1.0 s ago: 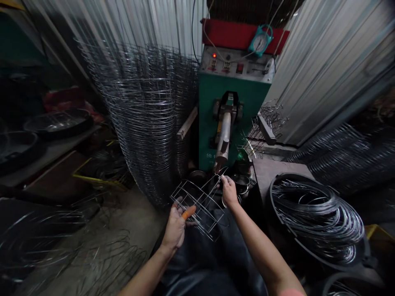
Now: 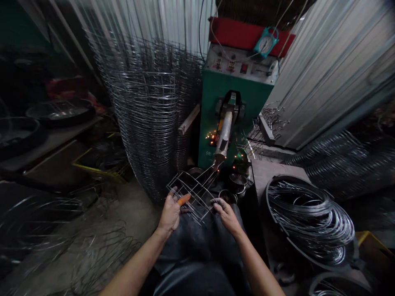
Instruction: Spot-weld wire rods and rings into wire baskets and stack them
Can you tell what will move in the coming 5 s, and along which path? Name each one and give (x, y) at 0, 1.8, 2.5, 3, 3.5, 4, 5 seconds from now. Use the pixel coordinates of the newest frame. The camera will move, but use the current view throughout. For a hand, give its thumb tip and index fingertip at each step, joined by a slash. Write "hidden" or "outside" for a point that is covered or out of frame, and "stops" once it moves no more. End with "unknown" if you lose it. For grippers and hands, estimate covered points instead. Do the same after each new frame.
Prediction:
wire basket with arched handle: (193, 196) (191, 220) (189, 217) (187, 212) (191, 206) (193, 202) (194, 199)
left hand: (187, 198)/(178, 186) (188, 234)/(183, 228) (183, 227)/(178, 217) (186, 227)/(179, 218) (185, 216)/(181, 207) (186, 209)/(183, 202) (189, 198)/(184, 196)
right hand: (214, 203)/(210, 202) outside (246, 248)/(248, 251) (223, 192)/(222, 198) (220, 185)/(219, 191) (219, 179)/(218, 185) (220, 171)/(218, 176)

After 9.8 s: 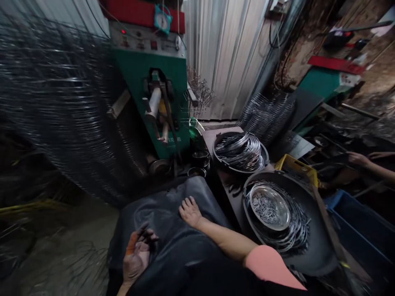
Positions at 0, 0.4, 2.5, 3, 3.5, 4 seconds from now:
round wire basket: hidden hidden (1, 109) (147, 170) (156, 171) (155, 169)
left hand: (139, 234)/(145, 229) (127, 239)/(139, 231) outside (100, 157)/(110, 156) (153, 168)/(151, 164) (152, 170)/(148, 167)
right hand: (181, 214)/(180, 211) (186, 212)/(185, 209) (177, 163)/(175, 162) (162, 157)/(161, 162) (168, 172)/(166, 172) (251, 133)/(254, 134)

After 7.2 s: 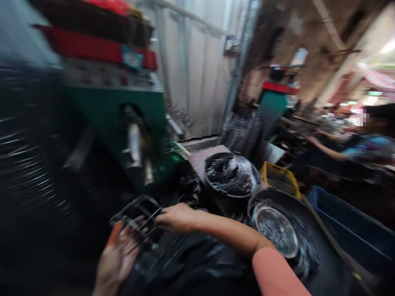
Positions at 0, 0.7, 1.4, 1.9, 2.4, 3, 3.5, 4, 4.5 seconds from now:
round wire basket: hidden (127, 243) (126, 221) (133, 209) (133, 208) (133, 209) (133, 209) (133, 210) (130, 202)
curved wire handle rods: (162, 224) (151, 196) (157, 186) (156, 182) (154, 180) (154, 180) (156, 178) (164, 180) (151, 181)
right hand: (159, 230)/(156, 226) (166, 189)/(161, 191) (166, 180)/(165, 180) (163, 179)/(161, 179) (160, 177)/(159, 178) (161, 175)/(159, 177) (169, 172)/(165, 171) (183, 184)/(181, 184) (157, 182)/(156, 183)

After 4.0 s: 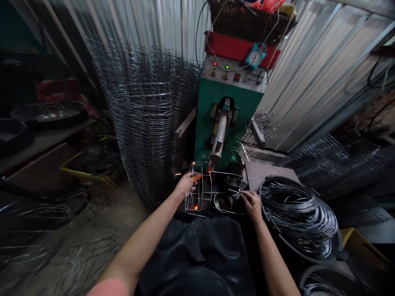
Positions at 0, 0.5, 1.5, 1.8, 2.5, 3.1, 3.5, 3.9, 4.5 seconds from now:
round wire basket: (198, 190) (199, 183) (199, 180) (198, 180) (198, 181) (187, 188) (193, 243) (197, 229) (200, 213)
curved wire handle rods: (226, 178) (217, 174) (217, 169) (218, 169) (217, 169) (217, 192) (246, 171) (253, 180) (235, 195)
left hand: (204, 175)/(200, 175) (204, 173)/(200, 174) (204, 168)/(200, 169) (204, 168)/(200, 168) (204, 167)/(200, 168) (185, 188)/(184, 187) (179, 207)/(186, 203) (179, 201)/(194, 204) (192, 221)/(182, 203)
right hand: (241, 194)/(239, 192) (222, 178)/(220, 178) (222, 173)/(220, 173) (221, 173)/(220, 173) (221, 173)/(220, 173) (242, 191)/(242, 179) (223, 250)/(218, 230) (223, 261)/(215, 252) (217, 222)/(211, 221)

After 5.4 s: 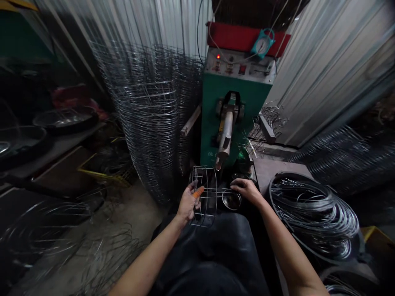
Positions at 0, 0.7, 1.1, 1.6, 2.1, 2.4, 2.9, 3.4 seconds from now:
round wire basket: (204, 196) (205, 186) (208, 185) (209, 186) (208, 186) (208, 186) (208, 183) (208, 180)
curved wire handle rods: (226, 192) (222, 174) (224, 173) (225, 172) (226, 172) (228, 172) (225, 172) (225, 168)
left hand: (204, 187)/(198, 182) (207, 175)/(199, 169) (210, 173)/(202, 168) (211, 172)/(204, 169) (212, 171)/(205, 169) (212, 172)/(205, 170) (211, 170)/(203, 167) (210, 167)/(202, 164)
right hand: (231, 186)/(230, 186) (224, 172)/(221, 173) (227, 170)/(224, 171) (227, 169)/(224, 171) (230, 174)/(230, 171) (234, 175)/(237, 178) (228, 175)/(229, 176) (227, 171)/(228, 173)

